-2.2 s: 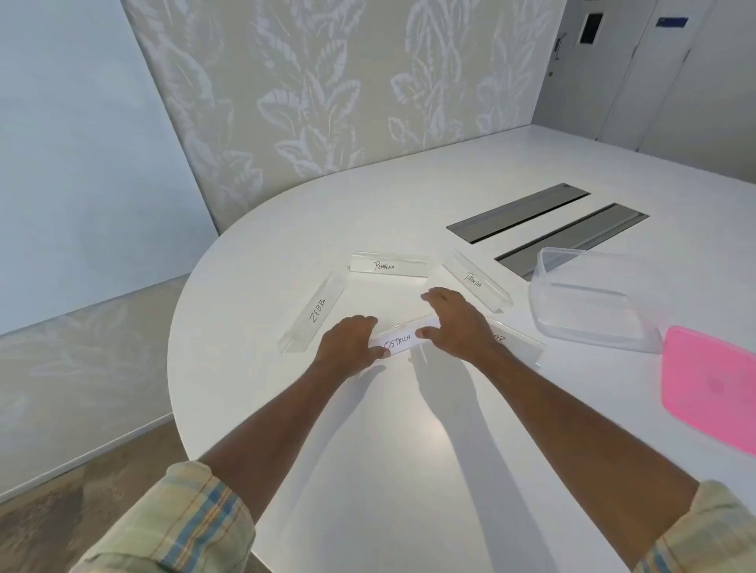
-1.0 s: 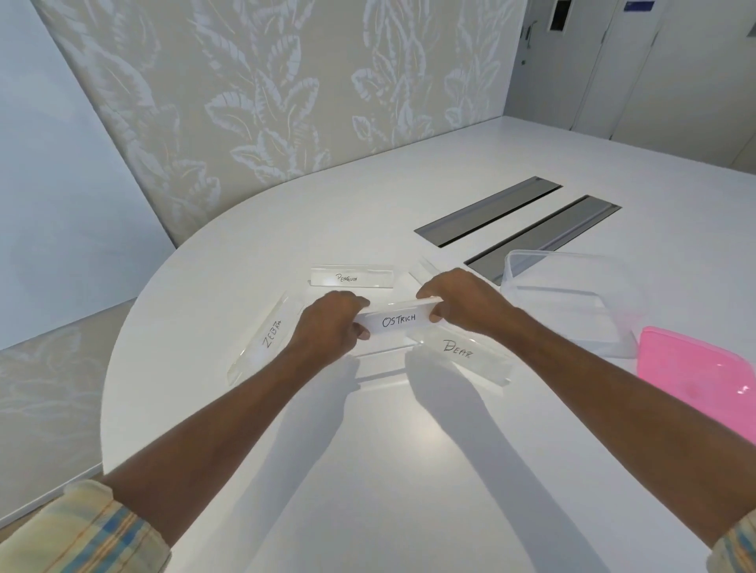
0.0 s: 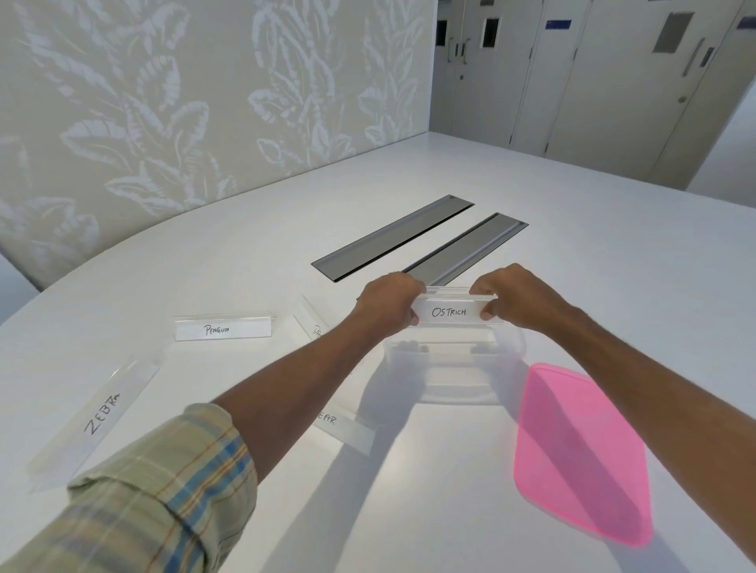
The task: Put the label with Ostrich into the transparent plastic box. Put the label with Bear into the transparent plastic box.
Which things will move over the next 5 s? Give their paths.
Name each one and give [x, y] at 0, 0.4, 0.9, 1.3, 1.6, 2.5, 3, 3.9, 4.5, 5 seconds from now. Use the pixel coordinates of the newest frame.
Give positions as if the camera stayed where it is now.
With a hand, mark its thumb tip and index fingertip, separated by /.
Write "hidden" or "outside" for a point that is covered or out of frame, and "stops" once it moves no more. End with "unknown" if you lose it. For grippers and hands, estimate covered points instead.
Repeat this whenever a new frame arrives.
Ostrich label: [450, 311] [447, 324] [447, 332] [440, 338] [440, 338] [440, 338] [440, 338] [440, 338] [440, 338] hidden
Bear label: [333, 422] [333, 422] [333, 422] [333, 422] [333, 422] [318, 416] [322, 397] [438, 309] [453, 313] [445, 327]
left hand: [409, 318]/[414, 298] [407, 332]/[413, 310] [408, 342]/[414, 318] [429, 316]/[422, 298] [369, 322]/[366, 311] [265, 402]/[293, 380] [258, 389]/[281, 381] [384, 319]/[389, 305] [407, 320]/[410, 301] [399, 332]/[401, 314]
right hand: [493, 318]/[480, 303] [488, 330]/[479, 316] [488, 334]/[478, 323] [464, 318]/[458, 299] [415, 322]/[415, 312] [353, 437]/[362, 429] [370, 411]/[375, 398] [486, 315]/[470, 298] [493, 324]/[480, 310] [485, 335]/[474, 322]

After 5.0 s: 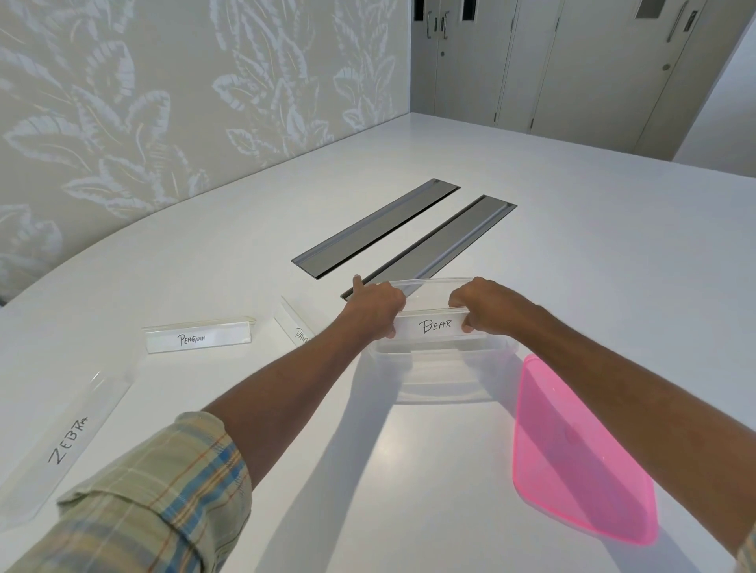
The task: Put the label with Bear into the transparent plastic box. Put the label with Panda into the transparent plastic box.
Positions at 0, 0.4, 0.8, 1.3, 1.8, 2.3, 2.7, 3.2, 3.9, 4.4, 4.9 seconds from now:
Panda label: [297, 330] [297, 330] [297, 330] [297, 330] [293, 336] [300, 338] [297, 334] [297, 308] [394, 291] [438, 301] [432, 320]
left hand: [385, 331]/[387, 311] [385, 336]/[387, 317] [400, 314]/[402, 299] [276, 282]/[302, 275] [264, 304]/[291, 287] [273, 315]/[297, 304] [266, 306]/[288, 302] [238, 292]/[268, 291] [335, 290]/[351, 279] [391, 306]/[394, 288] [387, 325]/[392, 303]
right hand: [475, 329]/[464, 315] [474, 331]/[461, 316] [458, 320]/[452, 298] [366, 305]/[371, 292] [303, 352]/[322, 347] [316, 363]/[329, 355] [320, 356]/[327, 350] [351, 316]/[349, 306] [453, 299]/[438, 282] [492, 303]/[475, 289] [482, 312]/[463, 303]

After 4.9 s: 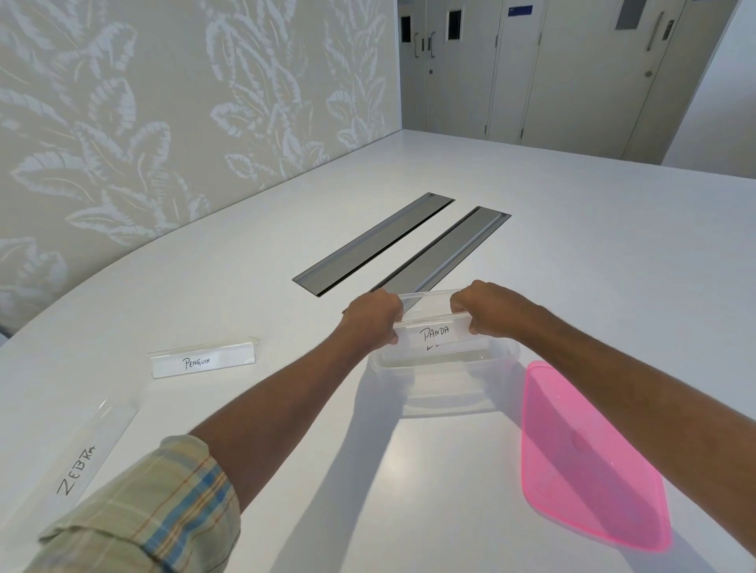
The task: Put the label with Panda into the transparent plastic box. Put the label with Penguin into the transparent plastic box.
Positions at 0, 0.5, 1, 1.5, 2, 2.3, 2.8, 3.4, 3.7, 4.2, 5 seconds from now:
Penguin label: [203, 360] [203, 360] [203, 360] [203, 360] [183, 361] [188, 359] [188, 361] [245, 338] [326, 325] [428, 309] [432, 329]
left hand: [389, 339]/[393, 317] [392, 342]/[395, 320] [359, 319]/[357, 320] [188, 346]/[195, 325] [150, 367]/[163, 337] [151, 367]/[172, 341] [140, 372]/[171, 356] [189, 351]/[217, 335] [269, 335]/[291, 317] [366, 315]/[388, 303] [387, 337]/[398, 316]
right hand: [482, 321]/[463, 313] [485, 325]/[466, 322] [431, 316]/[430, 303] [290, 320]/[293, 308] [229, 350]/[232, 326] [232, 358]/[230, 337] [246, 351]/[239, 344] [312, 326]/[298, 311] [391, 310]/[364, 300] [484, 305]/[466, 294] [479, 323]/[460, 313]

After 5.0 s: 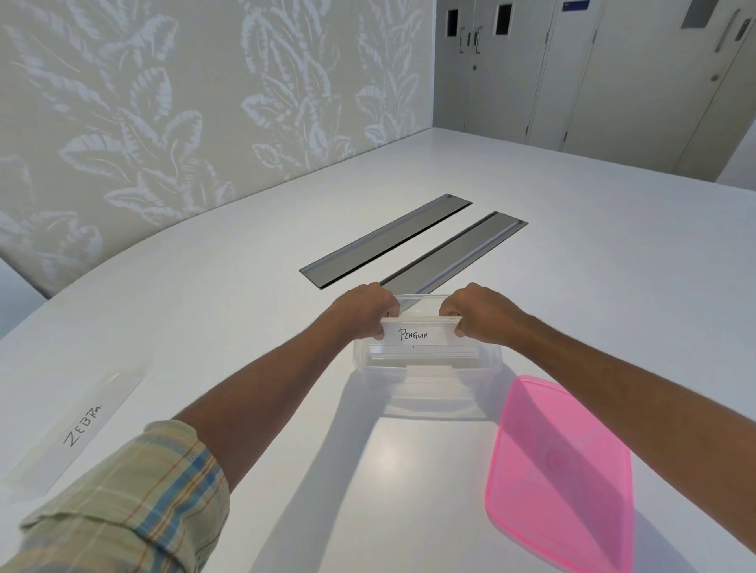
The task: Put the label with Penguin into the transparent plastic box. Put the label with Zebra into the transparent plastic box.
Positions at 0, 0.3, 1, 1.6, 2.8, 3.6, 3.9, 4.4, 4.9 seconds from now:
Zebra label: [80, 429] [80, 429] [80, 429] [80, 429] [77, 427] [185, 341] [279, 309] [391, 301] [422, 314]
left hand: [374, 336]/[388, 316] [375, 338]/[389, 320] [333, 315]/[331, 297] [75, 436]/[50, 403] [45, 474]/[31, 462] [136, 367]/[151, 336] [224, 331]/[243, 307] [339, 314]/[354, 300] [377, 323]/[386, 310]
right hand: [467, 330]/[450, 319] [469, 333]/[451, 323] [411, 312]/[404, 302] [208, 343]/[196, 324] [123, 391]/[102, 392] [240, 328]/[227, 315] [323, 307]/[313, 289] [438, 309]/[429, 288] [464, 324]/[456, 306]

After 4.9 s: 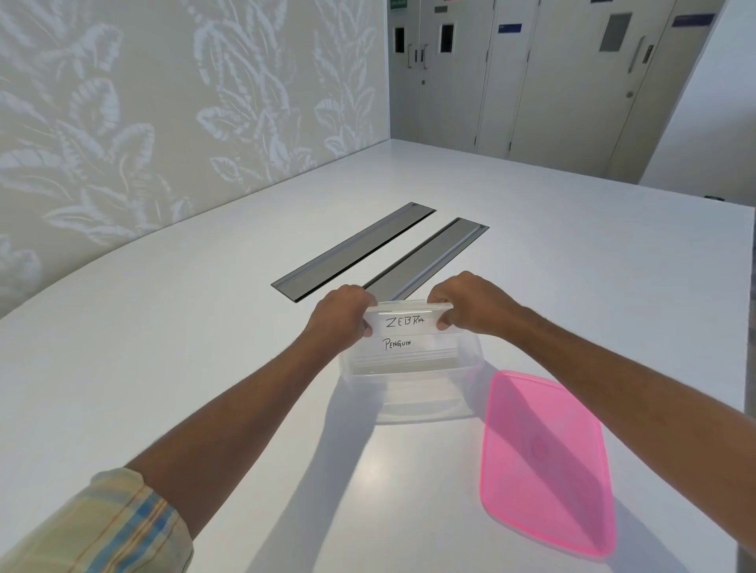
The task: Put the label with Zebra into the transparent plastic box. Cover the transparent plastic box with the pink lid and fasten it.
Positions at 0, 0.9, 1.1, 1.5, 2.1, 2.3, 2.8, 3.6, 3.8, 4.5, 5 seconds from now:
Zebra label: [405, 319] [402, 336] stops
pink plastic lid: [543, 451] [543, 451] [543, 451] [543, 451] [538, 446] [536, 448] [537, 406] [496, 337] [460, 319] [410, 324] [408, 332]
left hand: [361, 332]/[368, 318] [364, 347]/[368, 323] [390, 334]/[393, 308] [535, 447]/[534, 422] [569, 552]/[578, 524] [579, 560]/[587, 518] [562, 476]/[577, 456] [450, 348]/[447, 327] [396, 316]/[380, 304] [341, 321]/[338, 320] [343, 326]/[339, 321]
right hand: [445, 326]/[436, 309] [435, 336]/[429, 316] [444, 321]/[441, 301] [540, 369]/[542, 353] [604, 476]/[606, 443] [619, 478]/[610, 446] [603, 391]/[604, 389] [566, 347]/[561, 328] [541, 330]/[538, 314] [477, 321]/[483, 310] [470, 330]/[477, 322]

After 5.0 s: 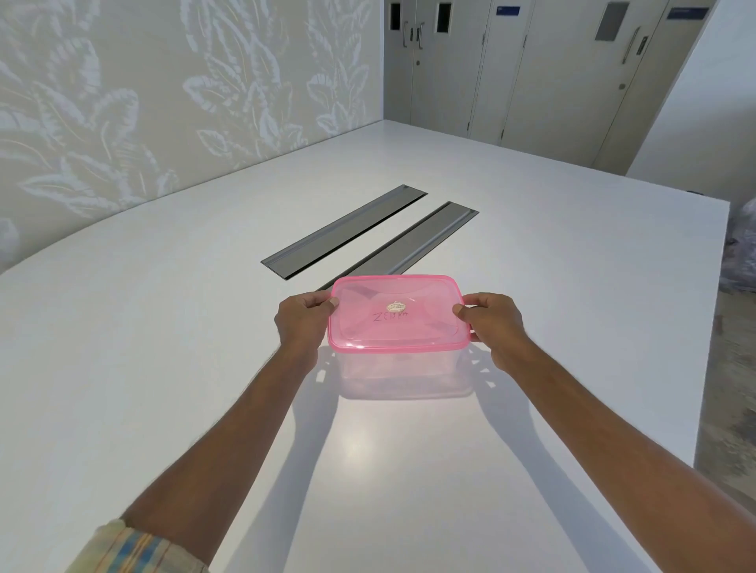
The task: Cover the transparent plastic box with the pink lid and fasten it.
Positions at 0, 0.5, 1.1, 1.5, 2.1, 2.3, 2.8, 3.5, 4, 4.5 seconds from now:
left hand: [334, 302]/[330, 297] [327, 305]/[332, 294] [353, 274]/[345, 281] [352, 275]/[346, 280] [349, 276]/[346, 284] [350, 276]/[346, 283] [342, 278]/[341, 280] [346, 275]/[341, 286] [348, 277]/[343, 283] [354, 270]/[342, 277]
right hand: [457, 308]/[464, 302] [458, 309]/[463, 302] [457, 308]/[461, 306] [458, 305]/[461, 298] [423, 264]/[442, 280] [434, 265]/[442, 282] [452, 279]/[449, 279] [452, 312]/[463, 347] [457, 322]/[461, 349] [462, 319]/[463, 356]

